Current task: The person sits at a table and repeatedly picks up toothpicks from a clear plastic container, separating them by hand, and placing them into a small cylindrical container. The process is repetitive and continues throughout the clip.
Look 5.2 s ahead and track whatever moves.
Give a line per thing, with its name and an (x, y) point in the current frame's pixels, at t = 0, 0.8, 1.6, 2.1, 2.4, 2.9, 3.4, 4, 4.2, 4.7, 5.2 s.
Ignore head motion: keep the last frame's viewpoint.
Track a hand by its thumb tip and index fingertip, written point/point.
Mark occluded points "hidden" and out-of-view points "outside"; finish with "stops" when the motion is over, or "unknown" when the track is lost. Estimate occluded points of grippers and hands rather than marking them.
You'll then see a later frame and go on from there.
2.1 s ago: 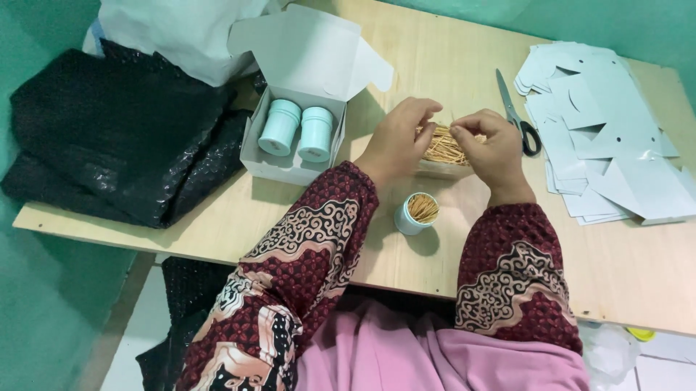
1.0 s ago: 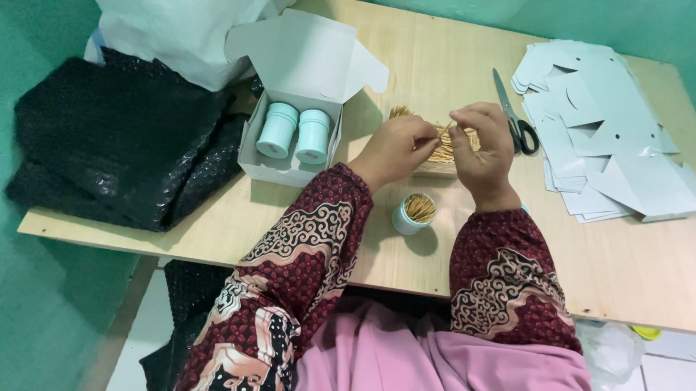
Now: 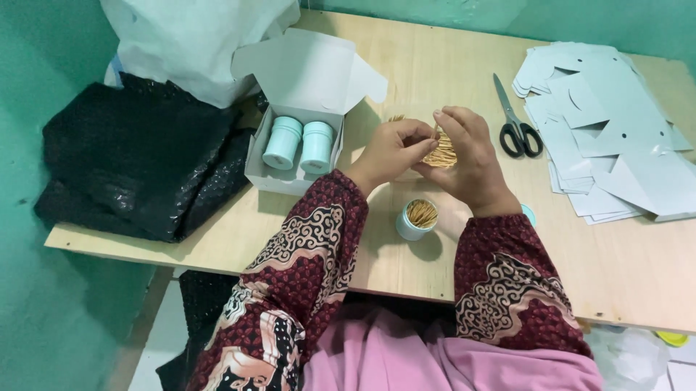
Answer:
small bunch of wooden toothpicks: (437, 129) (437, 141) (432, 152) (435, 185) (426, 219) hidden hidden hidden hidden hidden hidden
small bunch of wooden toothpicks: hidden hidden hidden hidden hidden hidden hidden (425, 151) (435, 146) (444, 140) (439, 140)
left hand: (434, 141)/(436, 134) (432, 147)/(436, 140) (431, 159)/(439, 151) (430, 188)/(437, 188) (420, 217)/(424, 221) (397, 182)/(400, 179) (392, 178)/(392, 181) (411, 164)/(413, 161) (426, 133)/(429, 124) (434, 140)/(431, 118) (439, 146)/(440, 132)
right hand: (414, 160)/(436, 112) (429, 154)/(444, 117) (433, 151)/(436, 145) (438, 185)/(443, 182) (428, 218)/(432, 215) (438, 160)/(439, 155) (426, 170)/(431, 165) (435, 163)/(436, 161) (439, 152)/(444, 149) (450, 144)/(451, 140) (436, 144)/(438, 144)

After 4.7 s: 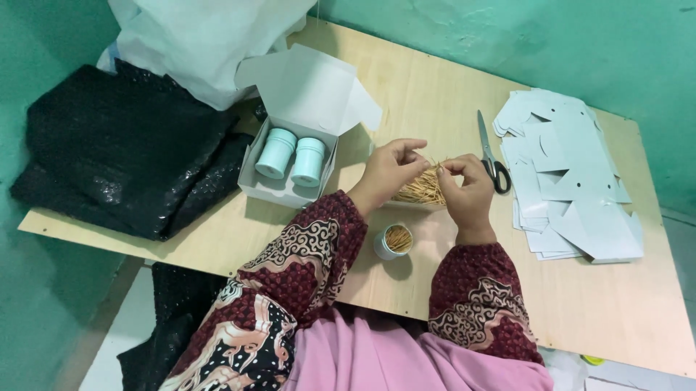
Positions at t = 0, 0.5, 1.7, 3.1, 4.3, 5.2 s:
small bunch of wooden toothpicks: (434, 165) (429, 165) (426, 168) (425, 171) (405, 237) hidden
left hand: (425, 165)/(425, 143) (428, 170)/(431, 157) (424, 164)/(428, 159) (425, 174)/(430, 169) (391, 236)/(406, 236) (398, 213)/(412, 213)
right hand: (439, 170)/(441, 167) (426, 168)/(428, 170) (419, 172)/(421, 176) (397, 204)/(431, 151) (403, 236)/(409, 232) (423, 208)/(426, 206)

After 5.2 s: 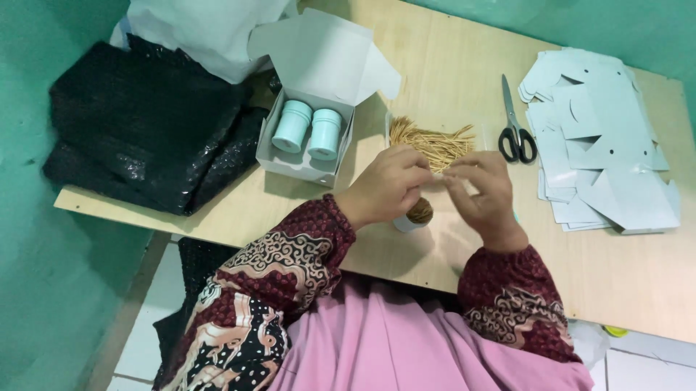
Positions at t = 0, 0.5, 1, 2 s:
left hand: (417, 181)/(432, 181) (423, 137)/(424, 138) (419, 142)/(420, 142) (423, 132)/(432, 131)
right hand: (444, 175)/(446, 173) (435, 147)/(437, 143) (432, 151)/(438, 147) (439, 144)/(445, 145)

